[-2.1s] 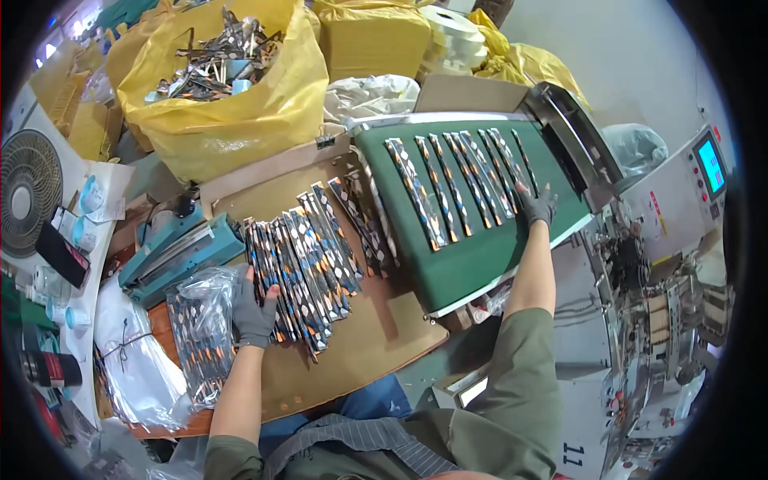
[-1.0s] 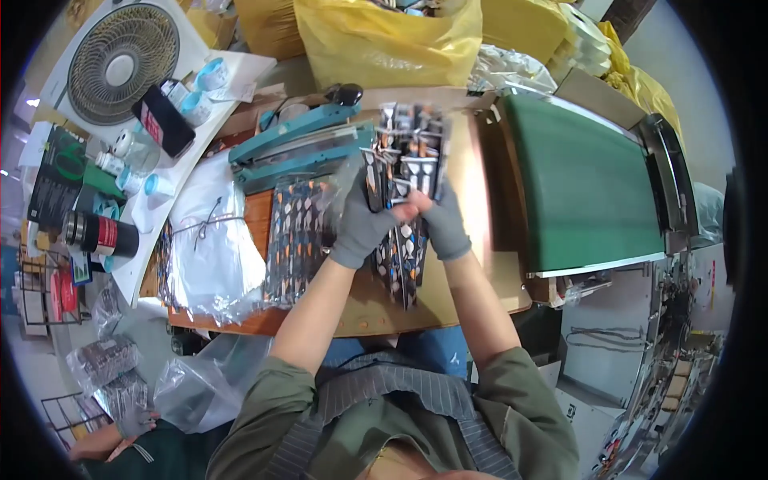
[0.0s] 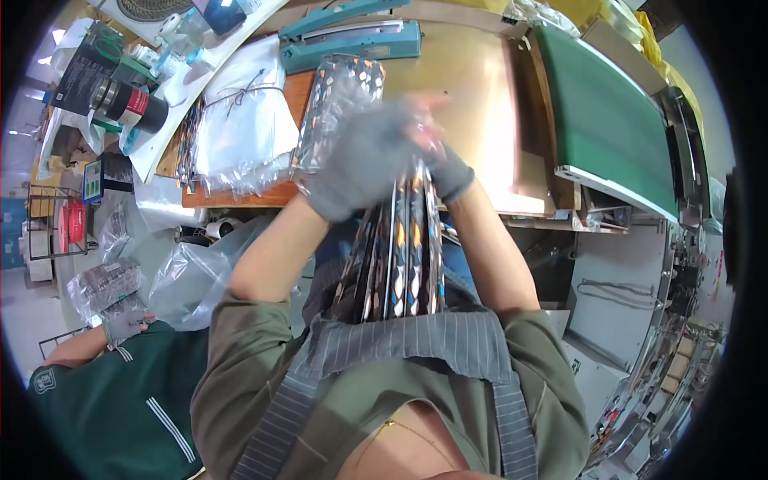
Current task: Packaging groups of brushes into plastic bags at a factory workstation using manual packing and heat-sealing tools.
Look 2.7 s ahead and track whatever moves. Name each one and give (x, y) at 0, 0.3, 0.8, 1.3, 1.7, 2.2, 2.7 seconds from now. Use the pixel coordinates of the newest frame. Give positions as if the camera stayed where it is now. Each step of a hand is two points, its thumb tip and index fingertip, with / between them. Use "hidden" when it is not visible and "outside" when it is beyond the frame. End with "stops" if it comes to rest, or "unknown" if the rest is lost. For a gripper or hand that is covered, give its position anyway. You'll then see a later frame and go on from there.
bundle of brushes in patterned wrappers: (398, 240) (409, 231) (410, 131) (404, 92) (462, 85) (404, 129) (377, 118)
clear plastic bag: (414, 132) (414, 190) (408, 123) (404, 92) (465, 85) (404, 129) (377, 112)
single brush in patterned wrapper: (444, 227) (444, 227) (454, 258) hidden hidden hidden hidden
left hand: (413, 143)/(420, 129) (393, 259)/(369, 260) (399, 150)/(380, 148) (388, 69)/(377, 54) (415, 23)/(406, 27) (455, 55)/(449, 52) (380, 88)/(381, 79)
right hand: (404, 126)/(373, 117) (428, 230)/(401, 216) (478, 284)/(488, 284) (463, 59)/(470, 53) (520, 52)/(524, 56) (476, 73)/(487, 76) outside

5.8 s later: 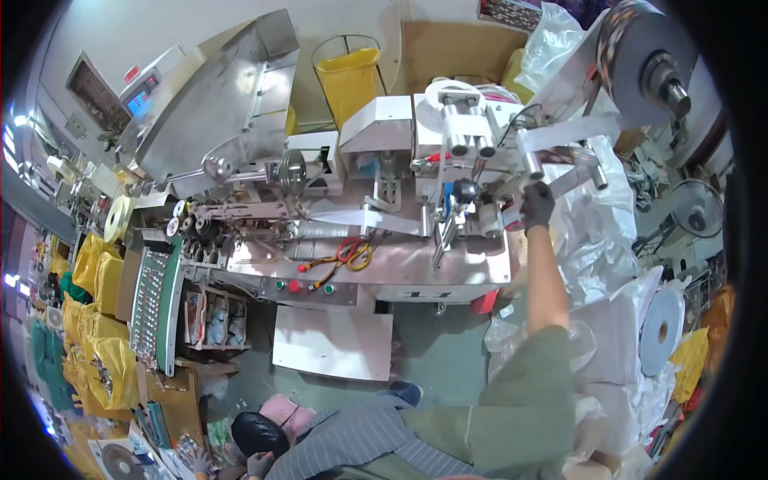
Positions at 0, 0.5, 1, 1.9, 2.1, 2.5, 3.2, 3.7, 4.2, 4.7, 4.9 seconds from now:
bundle of brushes in patterned wrappers: hidden hidden hidden (157, 364) (157, 364) (157, 364) (156, 367) (166, 375) (195, 416) (159, 420) (168, 432)
left hand: (271, 451)/(270, 453) (287, 422)/(287, 422) (299, 439)/(293, 436) outside (247, 479)/(247, 477) (204, 449)/(210, 452) (163, 380)/(174, 385) (159, 377)/(168, 379) (195, 415)/(198, 413) (171, 427)/(160, 421) (176, 432)/(167, 425)
right hand: (536, 181)/(534, 179) (531, 186)/(539, 183) (529, 184)/(535, 176) (235, 396)/(239, 385) (235, 371)/(243, 362) (172, 291)/(175, 281) (157, 369)/(152, 350) (157, 368)/(163, 352) (192, 412)/(197, 413) (166, 428)/(153, 415) (167, 440)/(156, 425)

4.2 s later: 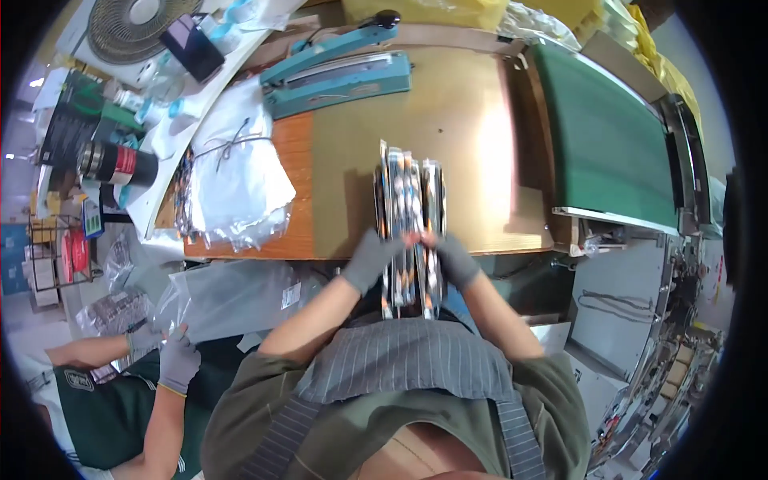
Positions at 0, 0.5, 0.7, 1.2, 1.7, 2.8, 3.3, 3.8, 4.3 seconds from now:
bundle of brushes in patterned wrappers: (409, 228) (391, 163) (354, 209) (368, 309) (383, 277) (397, 215) (425, 155) (343, 176) (344, 141)
clear plastic bag: hidden hidden hidden hidden (332, 185) (399, 212) (429, 154) (343, 170) (343, 135)
teal heat sealer: (336, 74) (336, 74) (336, 74) (336, 74) (336, 74) (336, 74) (336, 74) (336, 74) (321, 66)
left hand: (414, 233)/(410, 224) (389, 221)/(372, 144) (383, 248)/(383, 192) (232, 188)/(225, 185) (318, 177)/(326, 184) (370, 149)/(358, 149) (360, 101)/(367, 80) (333, 134)/(301, 62) (339, 106)/(339, 105)
right hand: (424, 227)/(413, 227) (388, 216)/(400, 124) (336, 234)/(364, 146) (335, 231)/(332, 236) (362, 208)/(352, 198) (438, 196)/(450, 180) (495, 123)/(494, 119) (398, 124)/(415, 134) (336, 2)/outside

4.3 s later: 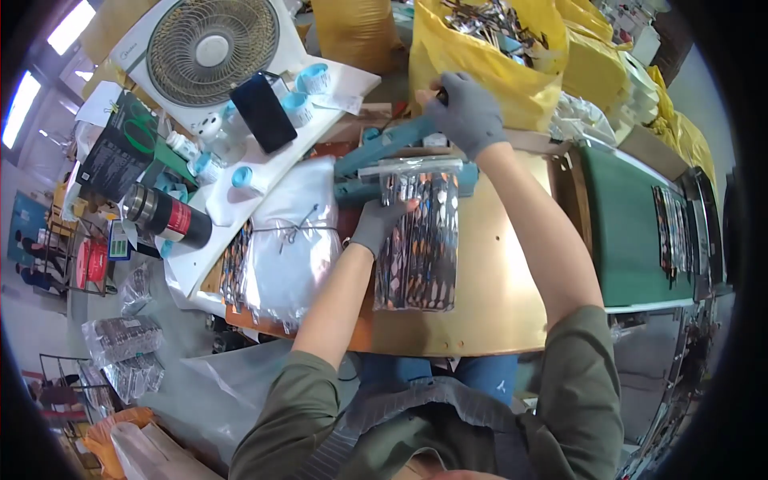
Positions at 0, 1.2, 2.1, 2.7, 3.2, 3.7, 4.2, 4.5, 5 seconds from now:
bundle of brushes in patterned wrappers: (418, 240) (374, 254) stops
clear plastic bag: (418, 234) (374, 254) stops
bundle of brushes in patterned wrappers: (672, 232) (619, 221) (470, 247) stops
single patterned brush wrapper: hidden hidden hidden hidden (441, 225) (496, 358) (482, 356) (430, 244) (455, 302)
pale wooden stick: hidden hidden hidden hidden hidden hidden (603, 302) (579, 377) hidden
left hand: (416, 204)/(414, 201) (552, 201)/(542, 220) (419, 229)/(401, 228) (418, 232)/(404, 221) (439, 280)/(430, 279) (458, 382)/(455, 398) (460, 369)/(459, 383) (431, 269)/(419, 264) (455, 321)/(452, 307)
right hand: (433, 99)/(450, 97) (624, 214)/(645, 222) (541, 278)/(542, 271) (545, 314)/(545, 306) (538, 308)/(531, 300) (519, 313)/(511, 324) (631, 300)/(632, 286) (610, 328)/(599, 327) (579, 304)/(568, 291)

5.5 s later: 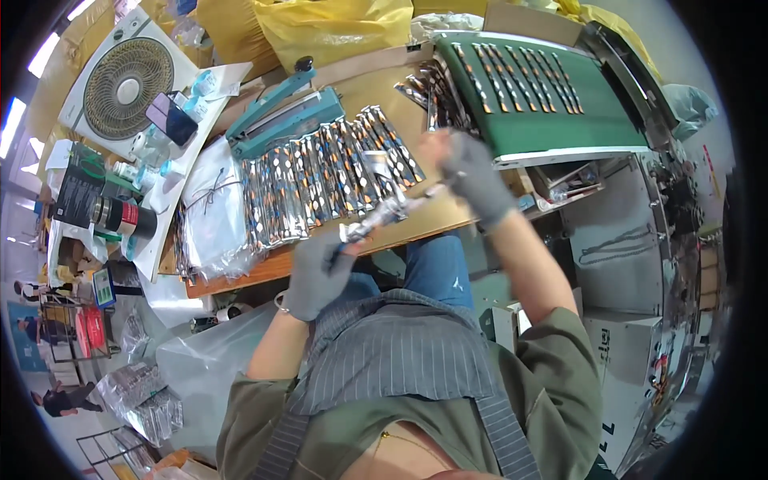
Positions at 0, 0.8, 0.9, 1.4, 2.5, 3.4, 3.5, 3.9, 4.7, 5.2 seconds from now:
bundle of brushes in patterned wrappers: (358, 164) (358, 164) (358, 164) (358, 164) (358, 164) (358, 164) (358, 164) (383, 166) (359, 122) (354, 238)
single patterned brush wrapper: (384, 180) (423, 204) hidden hidden hidden hidden hidden hidden hidden hidden
single patterned brush wrapper: (378, 218) (446, 221) (467, 232) hidden hidden hidden hidden hidden hidden hidden
pale wooden stick: hidden (494, 177) (557, 169) hidden hidden hidden hidden hidden hidden hidden
pale wooden stick: (430, 193) (497, 182) (561, 181) hidden hidden hidden hidden hidden hidden hidden
single brush in patterned wrapper: hidden hidden hidden hidden (188, 237) (181, 285) (194, 282) (357, 160) hidden hidden
single brush in patterned wrapper: hidden hidden hidden hidden hidden hidden hidden hidden (407, 86) (356, 183)
left hand: (356, 248)/(357, 240) (427, 243)/(433, 252) (436, 247)/(440, 252) (406, 183)/(410, 192) (193, 238)/(186, 243) (181, 273)/(186, 279) (194, 268)/(198, 267) (339, 166)/(303, 170) (347, 158)/(324, 116) (335, 221)/(349, 194)
right hand: (428, 164)/(422, 165) (509, 162)/(493, 163) (612, 141)/(597, 136) (654, 309)/(657, 297) (511, 229)/(510, 211) (402, 159)/(408, 125) (412, 114)/(425, 82) (430, 89)/(459, 97) (354, 149)/(347, 116) (301, 187)/(296, 155)

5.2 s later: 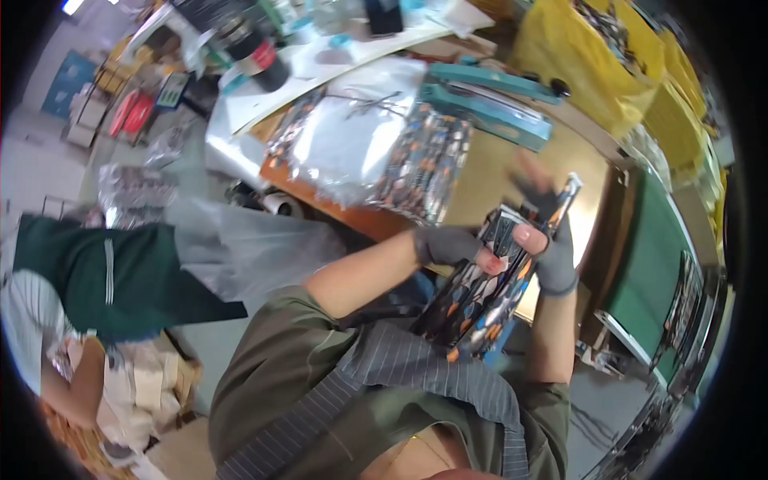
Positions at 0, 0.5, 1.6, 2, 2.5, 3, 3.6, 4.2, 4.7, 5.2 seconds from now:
bundle of brushes in patterned wrappers: (486, 286) (446, 283) (476, 295) (501, 297) (528, 237) (528, 232) (555, 229) (518, 201) (478, 155) (476, 163)
clear plastic bag: hidden hidden (507, 218) (501, 297) (528, 237) (528, 232) (559, 226) (523, 195) (479, 150) (477, 159)
single brush in patterned wrapper: (534, 252) (474, 241) hidden hidden (555, 178) (541, 168) stops
left hand: (496, 270)/(517, 250) (351, 129)/(347, 133) (489, 282)/(465, 281) (518, 261)/(517, 243) (546, 181)/(527, 148) (491, 239)/(492, 222) (548, 161)/(534, 168) (545, 176)/(533, 137) (483, 130)/(476, 135) (477, 138)/(471, 135)
right hand: (516, 236)/(516, 182) (454, 226)/(440, 209) (520, 250)/(496, 236) (539, 272)/(547, 273) (610, 208)/(619, 197) (517, 255)/(523, 245) (616, 223)/(613, 221) (576, 167)/(576, 184) (537, 60)/(548, 63) (544, 100)/(549, 107)

